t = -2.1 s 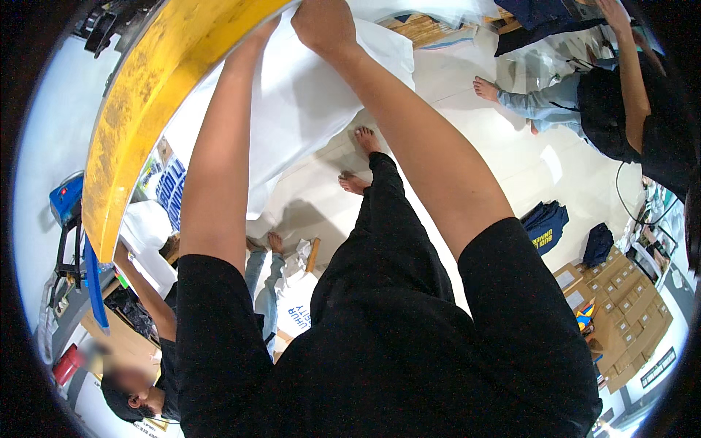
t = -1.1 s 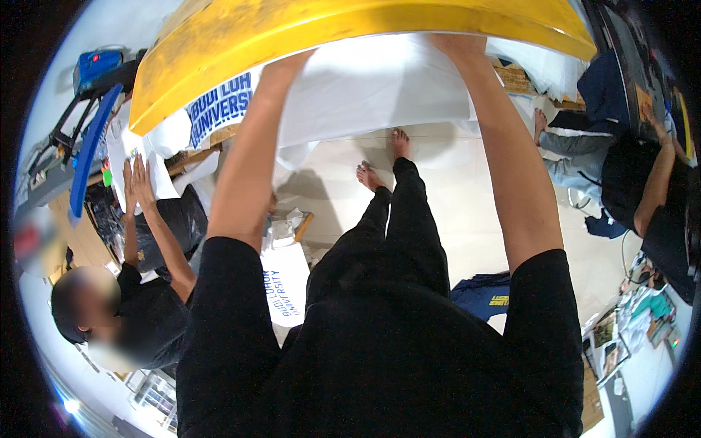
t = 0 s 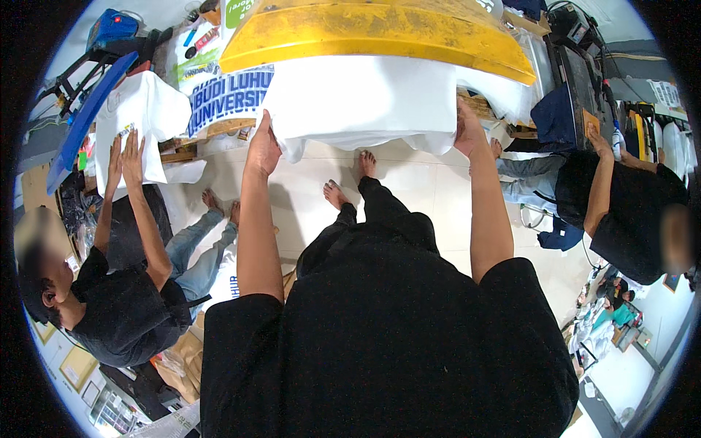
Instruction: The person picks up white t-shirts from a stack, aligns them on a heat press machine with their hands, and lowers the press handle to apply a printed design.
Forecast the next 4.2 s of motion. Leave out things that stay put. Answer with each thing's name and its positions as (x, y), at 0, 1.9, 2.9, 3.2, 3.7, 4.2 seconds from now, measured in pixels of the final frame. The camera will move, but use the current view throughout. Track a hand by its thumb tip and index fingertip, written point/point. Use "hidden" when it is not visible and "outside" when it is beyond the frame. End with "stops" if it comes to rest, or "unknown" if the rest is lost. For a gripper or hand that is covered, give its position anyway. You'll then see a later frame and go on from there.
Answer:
white t-shirt: (361, 104) (364, 81) (352, 106) (365, 119) stops
left hand: (263, 110)/(283, 112) (296, 46)/(288, 31) (318, 42)/(299, 24) (273, 54)/(259, 43) (264, 90)/(245, 84) (255, 96)/(244, 90)
right hand: (457, 99)/(444, 101) (431, 48)/(446, 34) (365, 67)/(369, 40) (365, 68)/(371, 46) (359, 72)/(367, 56) (344, 82)/(347, 72)

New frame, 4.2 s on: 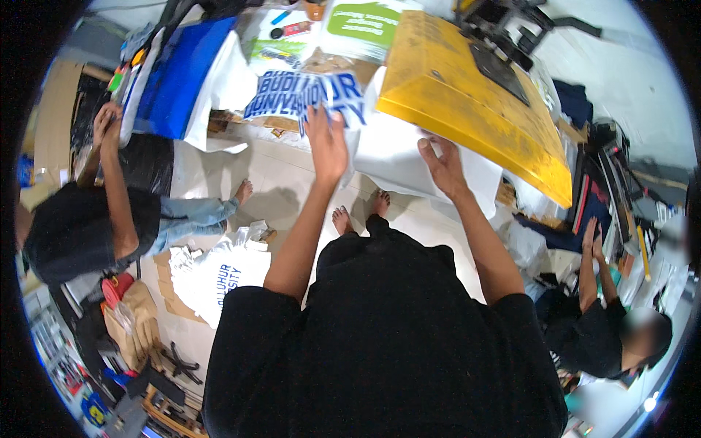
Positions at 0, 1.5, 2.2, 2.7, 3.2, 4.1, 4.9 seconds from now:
blue lettered transfer sheet: (315, 99) (436, 145) (438, 147) stops
left hand: (339, 117)/(325, 102) (380, 141)/(381, 122) (378, 145)/(377, 127) (379, 148)/(380, 131) (375, 148)/(375, 131) stops
right hand: (420, 141)/(421, 130) (468, 166)/(485, 156) (464, 182)/(481, 170) (465, 184)/(483, 173) stops

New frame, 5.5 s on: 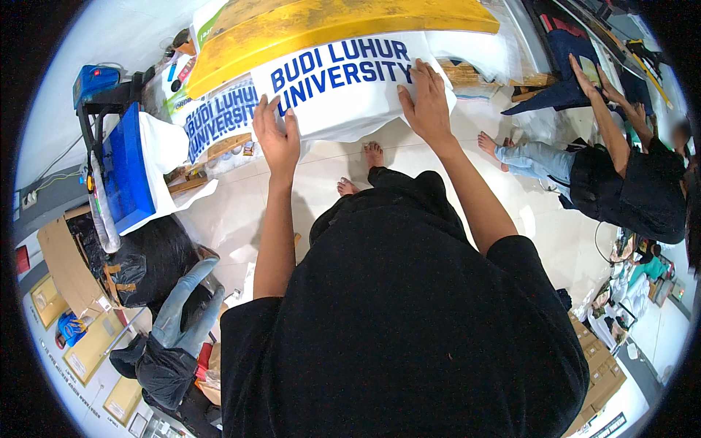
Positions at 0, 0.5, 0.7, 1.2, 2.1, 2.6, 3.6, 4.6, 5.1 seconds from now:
blue lettered transfer sheet: (342, 70) (341, 71) (342, 71) (342, 71) (339, 71) (339, 70) (340, 72) (328, 75) (336, 77)
right hand: (401, 89)/(414, 71) (403, 88)/(416, 70) (402, 88)/(416, 70) (403, 88)/(418, 70) (405, 88)/(419, 69) (405, 87)/(420, 69) (405, 88)/(419, 70) (404, 109)/(406, 107) unknown

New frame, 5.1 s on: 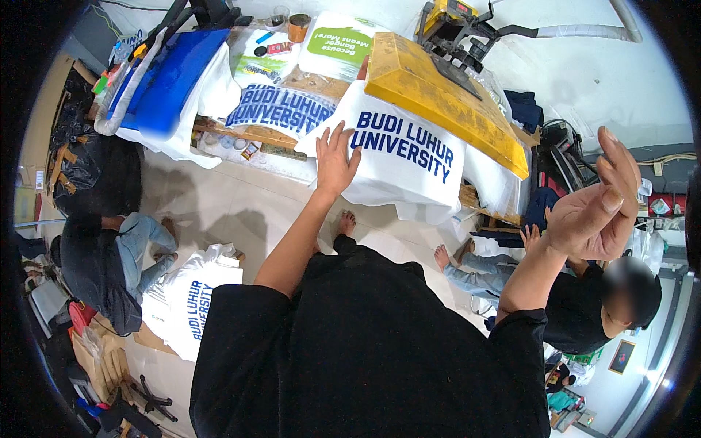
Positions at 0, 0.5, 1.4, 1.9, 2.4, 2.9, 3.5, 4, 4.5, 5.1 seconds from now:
yellow heat press lid with handle: (444, 93) (447, 96) (445, 103) (445, 103) (446, 104) (426, 110) (404, 118) (407, 130) (410, 129) (414, 122)
left hand: (358, 151)/(352, 131) (356, 150)/(351, 131) (354, 152)/(350, 134) (354, 152)/(350, 134) (352, 153)/(350, 137) (323, 143)/(317, 129) (495, 164)/(494, 157) (455, 191)/(449, 188) (448, 187)/(439, 183) (444, 180)/(429, 175)

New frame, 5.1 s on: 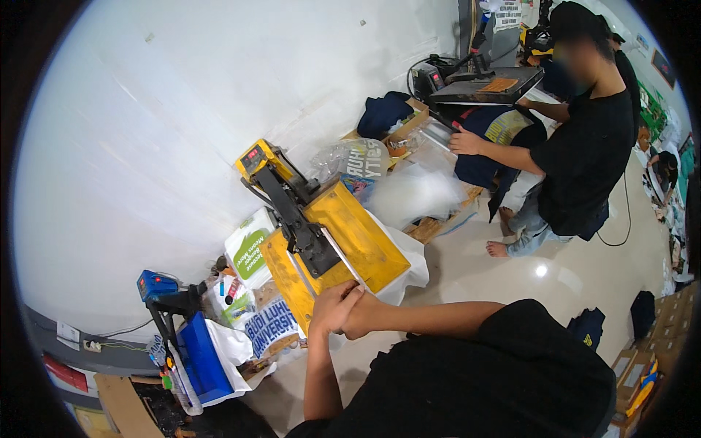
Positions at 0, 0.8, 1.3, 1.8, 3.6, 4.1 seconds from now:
yellow heat press lid with handle: (332, 250) (331, 252) (336, 249) (327, 255) (302, 256) (302, 256)
left hand: (361, 289)/(358, 288) (354, 286)/(354, 292) (363, 288)/(360, 288) (350, 291)/(354, 290) (355, 311)/(333, 303) (347, 317)/(325, 308)
right hand: (346, 329)/(337, 321) (346, 325)/(336, 315) (351, 283)/(347, 292) (342, 323)/(341, 311) unknown

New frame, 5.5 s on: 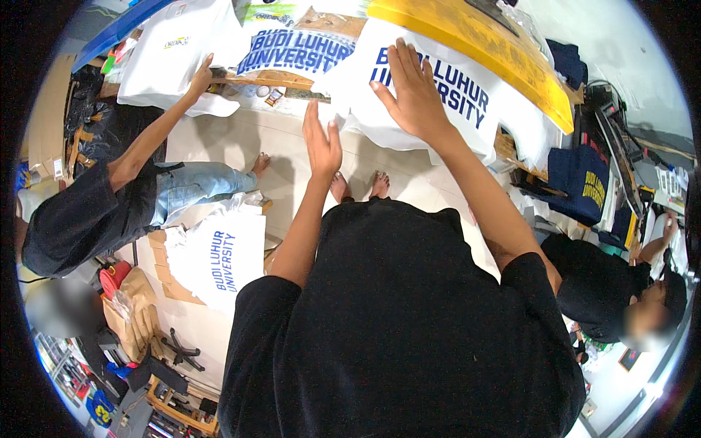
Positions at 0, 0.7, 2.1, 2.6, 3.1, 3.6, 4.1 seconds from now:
left hand: (334, 123)/(316, 104) (300, 249)/(305, 249) (278, 245)/(258, 238) (308, 291)/(291, 289) (310, 206)/(291, 197) (356, 115)/(353, 90) (346, 112)/(355, 91)
right hand: (376, 88)/(396, 52) (353, 93)/(374, 62) (451, 77)/(439, 50) (457, 75)/(438, 46) (432, 95)/(425, 58) (370, 108)/(381, 64) (363, 113)/(379, 68)

